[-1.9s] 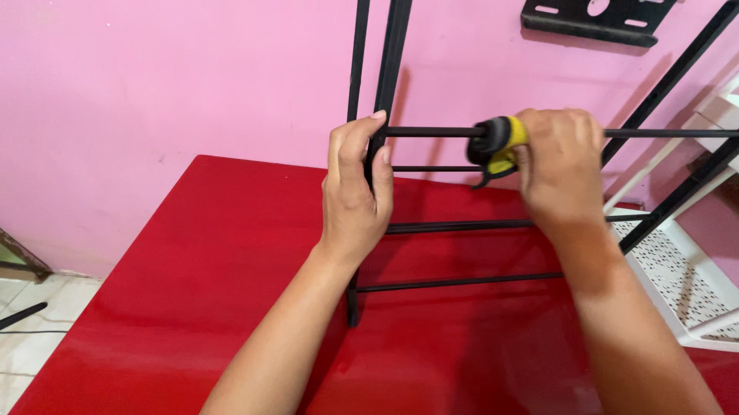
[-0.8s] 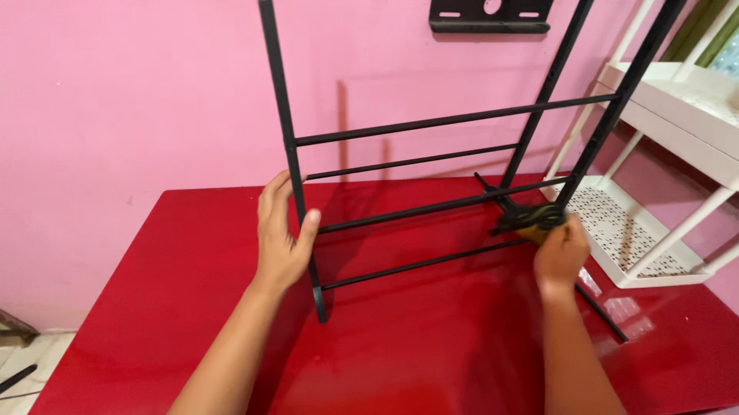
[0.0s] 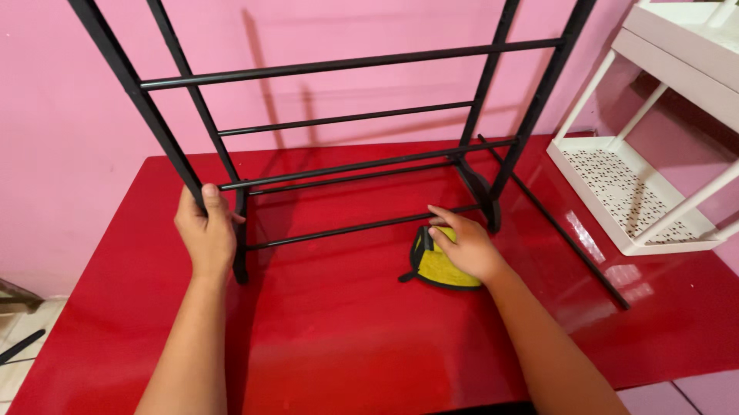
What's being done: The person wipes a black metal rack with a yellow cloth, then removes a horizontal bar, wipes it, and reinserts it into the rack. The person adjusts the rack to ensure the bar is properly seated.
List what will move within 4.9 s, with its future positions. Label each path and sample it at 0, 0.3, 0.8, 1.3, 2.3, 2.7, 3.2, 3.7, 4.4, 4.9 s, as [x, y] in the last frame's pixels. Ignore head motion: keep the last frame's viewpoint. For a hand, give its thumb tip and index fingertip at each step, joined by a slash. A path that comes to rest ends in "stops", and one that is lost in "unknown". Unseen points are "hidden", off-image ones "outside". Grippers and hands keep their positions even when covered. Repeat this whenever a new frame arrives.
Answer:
black metal rack: [369, 164] [362, 162] [349, 165] [350, 163] [353, 136] [355, 142] stops
yellow cloth with dark trim: [441, 259] [462, 247] [519, 246] [524, 251] [542, 227] [442, 256] [425, 277] [507, 246] [460, 251] [453, 257]
loose black rod: [546, 216] [546, 216] [546, 216] [547, 230] [590, 174] [428, 220] [357, 238] [325, 230] [348, 253] [311, 267]
left hand: [210, 183]/[220, 197] [205, 189]/[195, 192] [293, 218]/[289, 211] [329, 244]/[337, 224] [340, 241]/[330, 201] [312, 225]/[308, 206] [232, 224]/[247, 228] [214, 224]/[228, 228] [300, 258]/[295, 243] [327, 274]/[327, 259]
right hand: [432, 231]/[432, 207] [470, 215]/[473, 213] [535, 224]/[546, 219] [534, 231]/[546, 228] [596, 203]/[594, 200] [449, 228]/[450, 218] [420, 255]/[413, 229] [537, 205]/[532, 205] [473, 252]/[456, 227] [456, 264]/[442, 234]

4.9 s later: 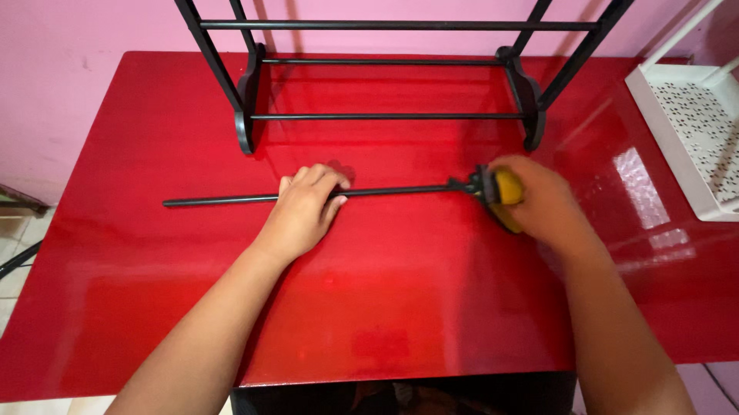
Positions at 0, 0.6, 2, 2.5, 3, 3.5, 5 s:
yellow cloth with dark trim: [500, 194] [460, 200] [506, 160] [405, 189] [427, 202] [491, 150] [478, 157]
loose black rod: [329, 194] [306, 197] [323, 190] [368, 221] [382, 227] [316, 198] [322, 217]
left hand: [346, 203]/[347, 184] [346, 197]/[344, 187] [340, 190]/[333, 175] [378, 226]/[362, 169] [376, 240]/[373, 195] [342, 201]/[339, 175] [354, 212]/[355, 186]
right hand: [503, 201]/[492, 164] [470, 211]/[451, 169] [534, 159]/[529, 135] [425, 204]/[414, 176] [423, 209]/[425, 167] [481, 151]/[512, 123] [472, 157]/[486, 127]

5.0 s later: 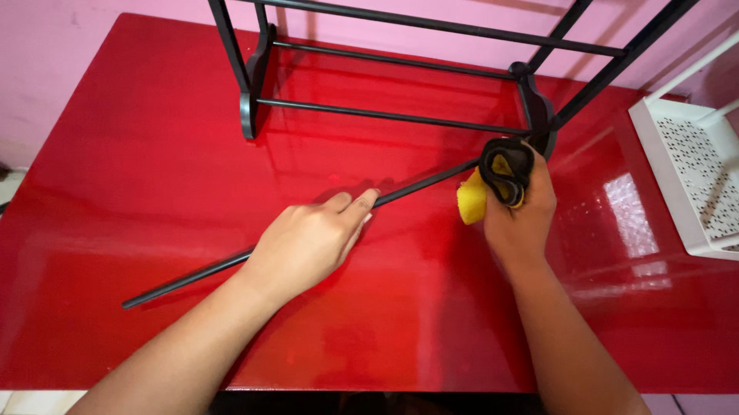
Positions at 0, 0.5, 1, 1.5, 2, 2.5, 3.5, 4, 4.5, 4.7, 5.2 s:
yellow cloth with dark trim: [497, 178] [490, 180] [485, 184] [536, 169] [509, 198] [494, 212] [569, 180] [579, 178] [576, 177] [574, 174] [583, 176]
loose black rod: [329, 221] [326, 220] [329, 217] [346, 219] [357, 216] [368, 222] [455, 180] [480, 188] [457, 169] [453, 164] [452, 168]
left hand: [364, 220]/[368, 193] [362, 220]/[366, 193] [360, 218]/[364, 191] [369, 227]/[378, 200] [370, 227]/[381, 200] [375, 232]/[389, 206] [335, 194]/[343, 174] [353, 215]/[351, 192] [316, 169]/[310, 160] [309, 164]/[297, 163] [315, 173]/[288, 175]
right hand: [490, 176]/[509, 147] [482, 177]/[495, 156] [475, 184]/[489, 158] [533, 162]/[553, 137] [550, 172]/[487, 161] [551, 168]/[497, 173] [637, 162]/[589, 144] [639, 159]/[595, 143] [633, 159]/[586, 130] [646, 160]/[587, 131] [642, 159]/[592, 139]

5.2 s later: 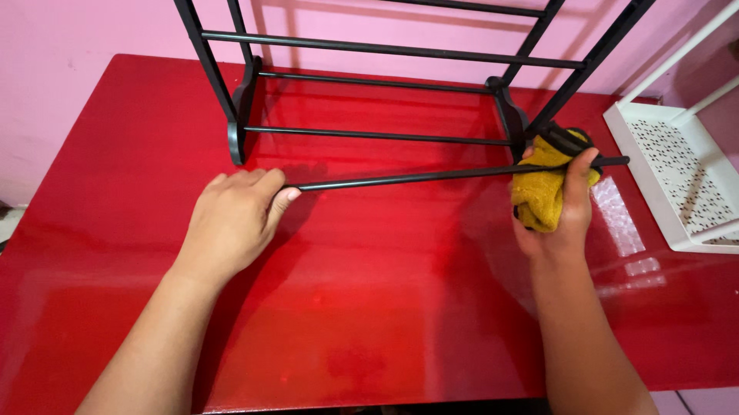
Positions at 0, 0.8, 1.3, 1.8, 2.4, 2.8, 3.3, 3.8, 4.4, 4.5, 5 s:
yellow cloth with dark trim: [550, 176] [530, 152] [539, 165] [529, 169] [510, 175] [489, 181] [577, 171] [450, 177] [515, 169] [483, 172] [443, 181]
loose black rod: [425, 178] [436, 163] [440, 174] [450, 175] [437, 181] [437, 180] [423, 190] [394, 197] [390, 192] [385, 197] [388, 204]
left hand: [297, 191]/[273, 196] [308, 200]/[278, 210] [312, 206]/[278, 217] [316, 209]/[286, 219] [318, 211]/[291, 217] [325, 212]/[296, 221] [316, 210]/[291, 217] [320, 213]/[287, 220] [321, 212]/[294, 220] [323, 214]/[299, 219] [326, 220]/[304, 223]
right hand: [599, 156]/[554, 141] [529, 169]/[534, 129] [553, 158]/[543, 133] [547, 163]/[533, 143] [528, 161]/[517, 144] [509, 160]/[489, 150] [605, 155]/[583, 142] [458, 203]/[447, 174] [521, 178]/[535, 146] [492, 189]/[493, 151] [452, 197]/[448, 177]

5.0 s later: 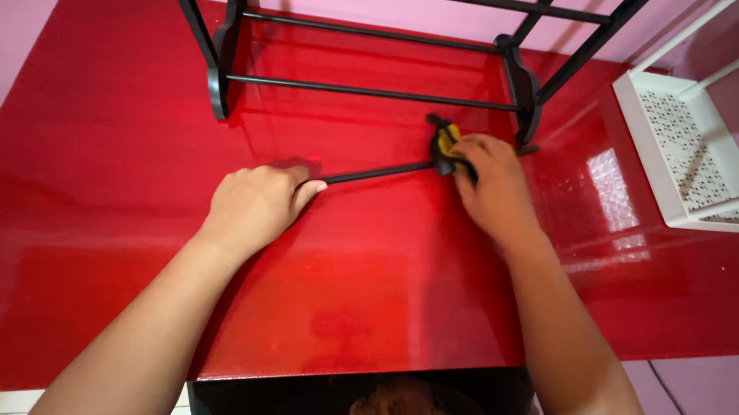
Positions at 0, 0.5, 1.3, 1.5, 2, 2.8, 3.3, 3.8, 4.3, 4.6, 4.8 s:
yellow cloth with dark trim: [449, 150] [430, 159] [466, 152] [425, 166] [443, 160] [431, 182] [449, 162] [456, 145] [490, 142] [465, 162] [501, 147]
loose black rod: [389, 172] [391, 172] [394, 173] [394, 174] [394, 174] [396, 179] [396, 165] [428, 146] [463, 129] [496, 137] [500, 133]
left hand: [322, 186]/[297, 188] [322, 186]/[299, 187] [325, 189]/[297, 194] [326, 192]/[297, 194] [326, 192]/[297, 194] [327, 194]/[298, 198] [320, 192]/[303, 177] [324, 186]/[304, 182] [331, 182]/[314, 181] [332, 184]/[316, 186] [331, 181]/[315, 188]
right hand: [458, 167]/[455, 145] [434, 185]/[433, 158] [465, 169]/[468, 142] [428, 190]/[429, 164] [445, 180]/[446, 153] [444, 202]/[436, 180] [459, 178]/[458, 154] [462, 177]/[466, 151] [500, 143]/[507, 110] [483, 162]/[472, 123] [519, 150]/[510, 105]

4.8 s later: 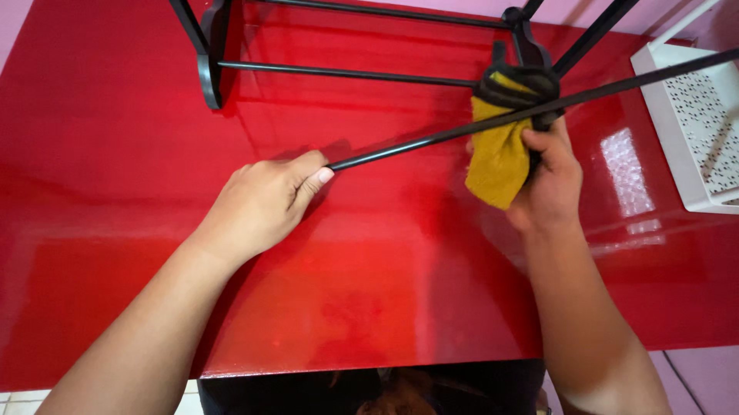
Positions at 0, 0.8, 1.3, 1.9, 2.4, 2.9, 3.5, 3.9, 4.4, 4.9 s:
yellow cloth with dark trim: [508, 133] [494, 147] [509, 143] [478, 164] [496, 172] [479, 157] [474, 152] [463, 149] [464, 159] [469, 151]
loose black rod: [508, 118] [516, 131] [530, 134] [534, 171] [545, 156] [543, 138] [552, 132] [543, 128] [546, 139] [560, 125]
left hand: [329, 173]/[313, 181] [337, 176]/[330, 159] [330, 174]/[320, 167] [307, 147]/[296, 185] [337, 184]/[327, 183] [328, 165]/[316, 128] outside outside [548, 363]/[637, 325] [346, 166]/[360, 138]
right hand: [528, 135]/[518, 86] [520, 120]/[501, 110] [550, 113]/[519, 108] [488, 158]/[483, 139] [544, 126]/[508, 139] [491, 128]/[480, 121] [488, 118]/[476, 118] [474, 118]/[470, 117] [478, 124]/[471, 123] [485, 125]/[472, 114]

